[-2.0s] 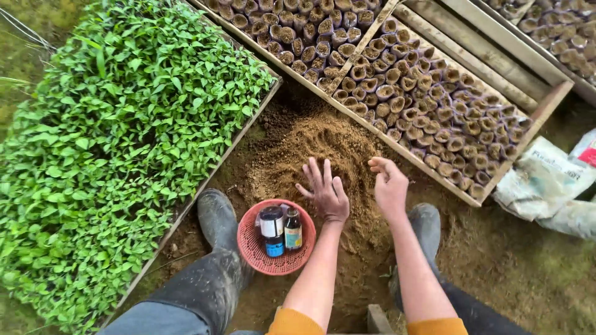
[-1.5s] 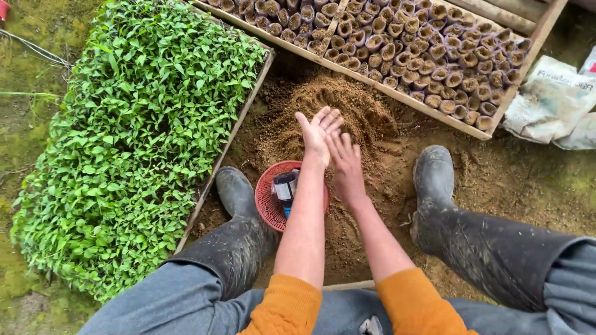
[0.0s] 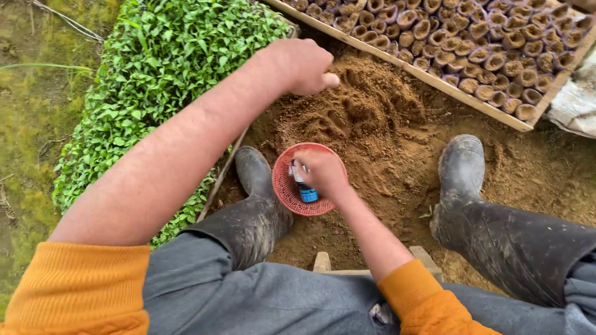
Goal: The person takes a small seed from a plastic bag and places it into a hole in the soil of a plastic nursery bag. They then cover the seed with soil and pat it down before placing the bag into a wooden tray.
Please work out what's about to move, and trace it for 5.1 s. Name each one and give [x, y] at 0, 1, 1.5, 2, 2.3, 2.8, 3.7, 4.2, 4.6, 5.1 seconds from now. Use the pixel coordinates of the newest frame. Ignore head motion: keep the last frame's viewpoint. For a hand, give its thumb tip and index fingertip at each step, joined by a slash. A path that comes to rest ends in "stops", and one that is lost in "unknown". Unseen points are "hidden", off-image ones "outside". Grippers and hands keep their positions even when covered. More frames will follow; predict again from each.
small translucent plastic nursery bag: [297, 172] [312, 157] [389, 124] [380, 97] [381, 97] [379, 96] [372, 74] [378, 93] [375, 103] [373, 106]
left hand: [341, 83]/[316, 77] [334, 105]/[320, 113] [381, 119]/[383, 117] [375, 90]/[373, 98] [369, 97]/[367, 102] [377, 88]/[378, 87] [368, 72]/[366, 63] [361, 70]/[366, 60] [375, 95]/[381, 89] [370, 108]/[375, 97]
right hand: [297, 164]/[299, 164] [318, 162]/[313, 162] [406, 128]/[399, 102] [382, 110]/[379, 94] [383, 102]/[387, 85] [382, 101]/[390, 74] [390, 88]/[377, 90] [385, 90]/[381, 97] [378, 100]/[378, 107] [380, 103]/[380, 112]

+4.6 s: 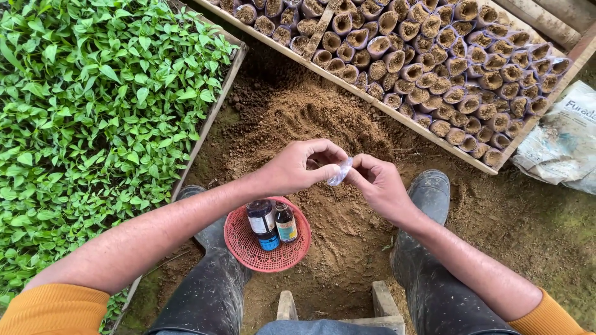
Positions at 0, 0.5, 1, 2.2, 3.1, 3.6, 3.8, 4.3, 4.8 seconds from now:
small translucent plastic nursery bag: [339, 172] [336, 171] [337, 165] [332, 159] [333, 160] [280, 139] [291, 141] [313, 147] [308, 145]
left hand: [339, 168]/[346, 157] [333, 175]/[339, 156] [315, 144]/[325, 136] [321, 146]/[320, 128] [327, 152]/[326, 127] [302, 191]/[311, 145] [304, 215]/[293, 168] [325, 202]/[301, 164] [323, 206]/[300, 168]
right hand: [342, 167]/[342, 173] [345, 172]/[345, 181] [349, 167]/[346, 177] [346, 166]/[343, 175] [330, 169]/[335, 143] [344, 184]/[325, 173] [334, 171]/[310, 159] [325, 153]/[320, 141] [348, 160]/[327, 155]

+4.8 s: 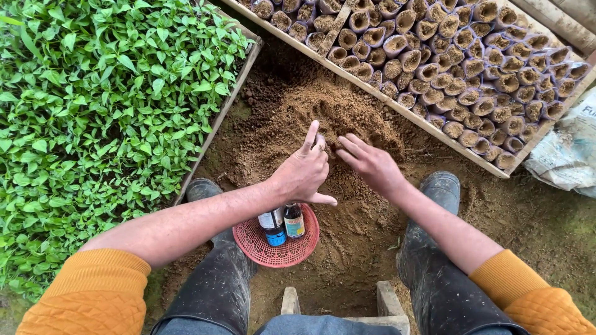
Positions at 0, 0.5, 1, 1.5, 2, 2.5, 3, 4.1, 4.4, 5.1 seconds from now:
small translucent plastic nursery bag: [320, 141] [322, 137] [311, 131] [315, 143] [321, 141] [322, 143] [320, 144] stops
left hand: [333, 202]/[312, 164] [335, 192]/[317, 161] [320, 191]/[299, 158] [327, 204]/[300, 166] [340, 198]/[315, 166] [338, 199]/[317, 169] [336, 200]/[316, 166] [337, 200]/[313, 169] stops
right hand: [359, 158]/[338, 152] [350, 153]/[342, 146] [339, 187]/[323, 175] [355, 157]/[342, 154] [352, 151]/[347, 137] [344, 158]/[338, 150] [363, 151]/[357, 147] [350, 160]/[347, 140] [364, 152]/[357, 152] [365, 163]/[348, 157]

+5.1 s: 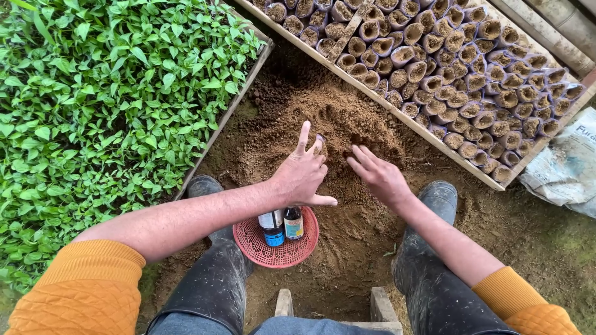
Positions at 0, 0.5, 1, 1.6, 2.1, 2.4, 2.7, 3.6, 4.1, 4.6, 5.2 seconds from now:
small translucent plastic nursery bag: [320, 145] [328, 146] [323, 148] [287, 127] [291, 124] [293, 127] [291, 129] [315, 139] [328, 137] [327, 136] [334, 138]
left hand: [335, 201]/[312, 169] [342, 203]/[321, 175] [343, 206]/[320, 169] [294, 175]/[271, 163] [296, 169]/[275, 160] [297, 172]/[279, 162] [297, 173]/[277, 163] [313, 179]/[299, 167] [329, 175]/[317, 160] [332, 173]/[324, 155] [313, 127]/[321, 127]
right hand: [366, 168]/[350, 161] [338, 165]/[323, 151] [341, 173]/[321, 152] [336, 190]/[320, 178] [320, 214]/[305, 203] [328, 209]/[302, 191] [329, 193]/[320, 176] [350, 158]/[330, 148] [345, 149]/[345, 127] [346, 149]/[334, 138] [343, 143]/[340, 141]

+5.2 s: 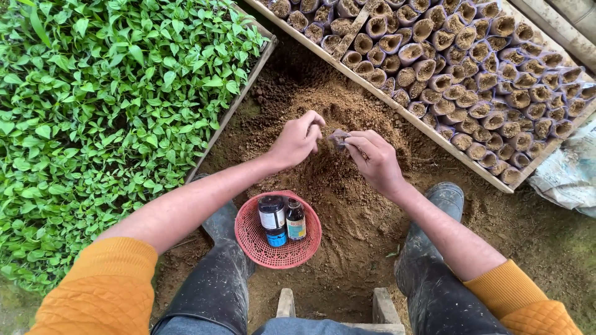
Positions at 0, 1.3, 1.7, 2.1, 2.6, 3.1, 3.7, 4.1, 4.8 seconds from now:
small translucent plastic nursery bag: [338, 140] [330, 149] [328, 151] [330, 152] [299, 123] [313, 130] [348, 142] [349, 144] [328, 142]
left hand: [316, 128]/[324, 128] [329, 127]/[343, 147] [336, 135]/[342, 149] [336, 135]/[344, 147] [302, 104]/[311, 119] [317, 111]/[325, 128] [343, 124]/[355, 136] [341, 129]/[357, 135] [320, 126]/[335, 131]
right hand: [347, 144]/[344, 142] [333, 165]/[328, 146] [331, 163]/[329, 144] [330, 165]/[326, 146] [356, 162]/[343, 155] [372, 148]/[360, 141] [382, 147]/[365, 130] [366, 164]/[348, 149] [360, 146]/[356, 142]

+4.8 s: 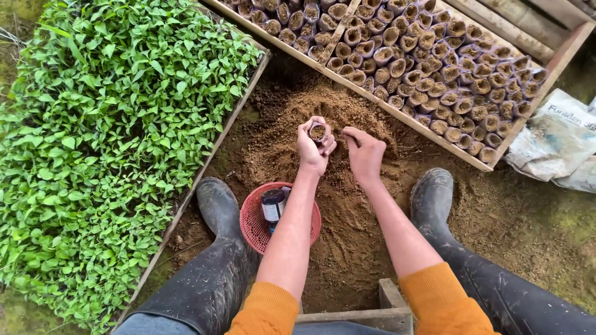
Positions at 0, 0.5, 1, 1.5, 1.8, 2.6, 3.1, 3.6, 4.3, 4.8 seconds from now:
small translucent plastic nursery bag: [318, 133] [332, 136] [334, 132] [310, 129] [313, 133] [332, 136] [334, 133] [332, 133] [311, 127] [340, 131]
left hand: [309, 119]/[323, 123] [323, 118]/[340, 126] [330, 121]/[348, 127] [298, 115]/[313, 118] [302, 117]/[320, 124] [327, 121]/[342, 126] [329, 120]/[340, 125] [326, 117]/[339, 123] [304, 113]/[316, 119] [332, 115]/[347, 123]
right hand: [346, 135]/[342, 131] [340, 135]/[343, 125] [325, 152]/[329, 134] [339, 144]/[341, 131] [341, 136]/[336, 133] [332, 147]/[332, 133] [328, 152]/[330, 132] [326, 151]/[328, 130] [350, 132]/[349, 124] [356, 132]/[352, 116]

